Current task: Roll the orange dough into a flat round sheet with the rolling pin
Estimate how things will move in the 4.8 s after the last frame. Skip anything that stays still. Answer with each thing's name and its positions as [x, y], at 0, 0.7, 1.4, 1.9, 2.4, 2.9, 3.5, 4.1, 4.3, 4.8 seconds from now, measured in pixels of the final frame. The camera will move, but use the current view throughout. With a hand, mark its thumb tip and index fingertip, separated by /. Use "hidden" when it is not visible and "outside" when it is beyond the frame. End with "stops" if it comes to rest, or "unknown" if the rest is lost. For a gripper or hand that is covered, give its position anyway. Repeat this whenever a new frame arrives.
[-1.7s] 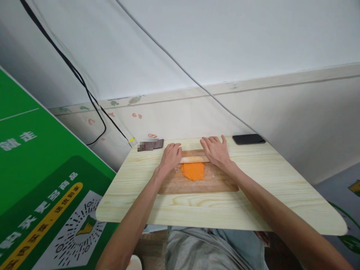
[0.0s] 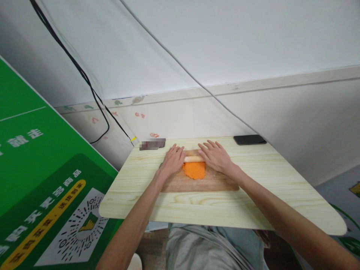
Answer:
right hand: [199, 151]/[199, 145] [198, 150]/[198, 144] [200, 148]/[198, 143] [202, 154]/[201, 145] [201, 159]/[204, 146] [201, 147]/[201, 137] [199, 148]/[199, 138] [201, 156]/[200, 143] [202, 160]/[201, 145] [203, 166]/[203, 151]

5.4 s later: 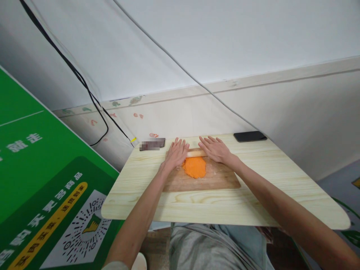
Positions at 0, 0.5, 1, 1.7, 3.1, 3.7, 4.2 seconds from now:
wooden rolling pin: [196, 154] [196, 157] [197, 163] [197, 164] [197, 171] [195, 156] [195, 157]
left hand: [187, 147]/[186, 142] [188, 151]/[187, 148] [190, 162]/[185, 152] [189, 166]/[185, 153] [189, 180]/[188, 162] [188, 151]/[185, 145] [188, 153]/[188, 151]
right hand: [201, 146]/[199, 139] [201, 151]/[202, 142] [203, 164]/[206, 150] [205, 167]/[206, 152] [208, 183]/[207, 161] [201, 150]/[202, 142] [200, 153]/[203, 143]

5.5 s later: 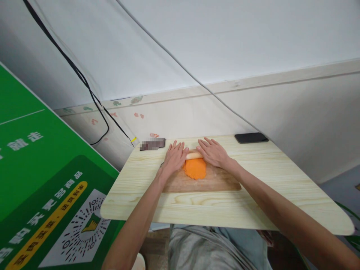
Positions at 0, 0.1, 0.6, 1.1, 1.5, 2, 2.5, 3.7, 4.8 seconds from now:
wooden rolling pin: [195, 155] [195, 155] [196, 160] [197, 162] [196, 158] [197, 157] [205, 139] [203, 143] [202, 144]
left hand: [187, 150]/[185, 144] [187, 148]/[186, 144] [188, 151]/[188, 148] [189, 150]/[189, 150] [188, 149]/[187, 154] [185, 149]/[186, 156] [180, 146]/[180, 142] [194, 160]/[197, 155] [187, 159]/[185, 150]
right hand: [199, 148]/[199, 142] [199, 147]/[200, 141] [198, 166]/[205, 150] [198, 169]/[202, 154] [203, 156]/[200, 149] [208, 158]/[202, 153] [215, 146]/[213, 144] [214, 148]/[212, 146] [213, 149]/[211, 146]

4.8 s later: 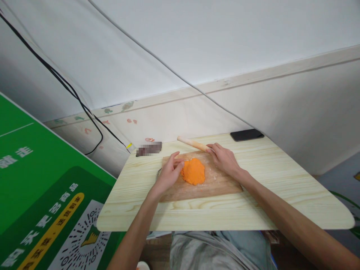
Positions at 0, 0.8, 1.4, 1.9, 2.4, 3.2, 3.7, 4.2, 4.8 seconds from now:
left hand: [182, 162]/[180, 152] [178, 173]/[181, 162] [182, 180]/[183, 167] [176, 180]/[177, 168] [174, 173]/[177, 168] [203, 169]/[201, 165] [200, 168]/[201, 165] [199, 173]/[208, 177] [202, 176]/[203, 177]

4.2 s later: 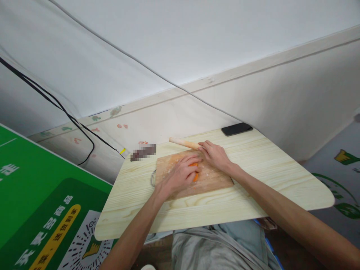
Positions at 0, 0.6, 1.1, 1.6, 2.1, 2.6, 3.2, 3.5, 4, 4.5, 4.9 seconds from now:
orange dough: [193, 169] [192, 169] [191, 168] [190, 167] [190, 168] [189, 168] [188, 167] stops
left hand: [193, 170]/[202, 173] [195, 173]/[197, 174] [198, 176]/[197, 177] [190, 175]/[196, 174] [196, 175]/[195, 175] [188, 171]/[195, 168] [187, 170]/[193, 172] [189, 179]/[193, 171] [188, 172]/[193, 172] [187, 174]/[192, 173] [185, 175]/[192, 173]

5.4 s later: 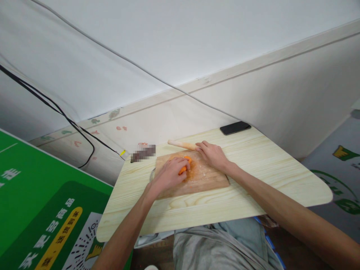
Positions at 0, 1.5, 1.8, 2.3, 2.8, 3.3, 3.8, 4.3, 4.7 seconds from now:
wooden rolling pin: [187, 146] [187, 146] [187, 145] [187, 146] [187, 146] [187, 146] [182, 159] [184, 159] [185, 159]
orange dough: [183, 167] [175, 159] [179, 159] [182, 165] [182, 165] [185, 168] stops
left hand: [183, 171]/[188, 173] [173, 159]/[175, 156] [178, 159]/[173, 153] [178, 163]/[179, 160] [181, 162]/[179, 159] [181, 165]/[183, 157] [167, 151]/[169, 148] [171, 154]/[174, 145] [172, 154]/[172, 146]
right hand: [197, 148]/[196, 145] [197, 148]/[196, 145] [197, 148]/[196, 145] [197, 148]/[196, 145] [197, 148]/[196, 145] [198, 148]/[196, 145] [193, 158]/[188, 155] [193, 151]/[188, 150] [191, 148]/[189, 141]

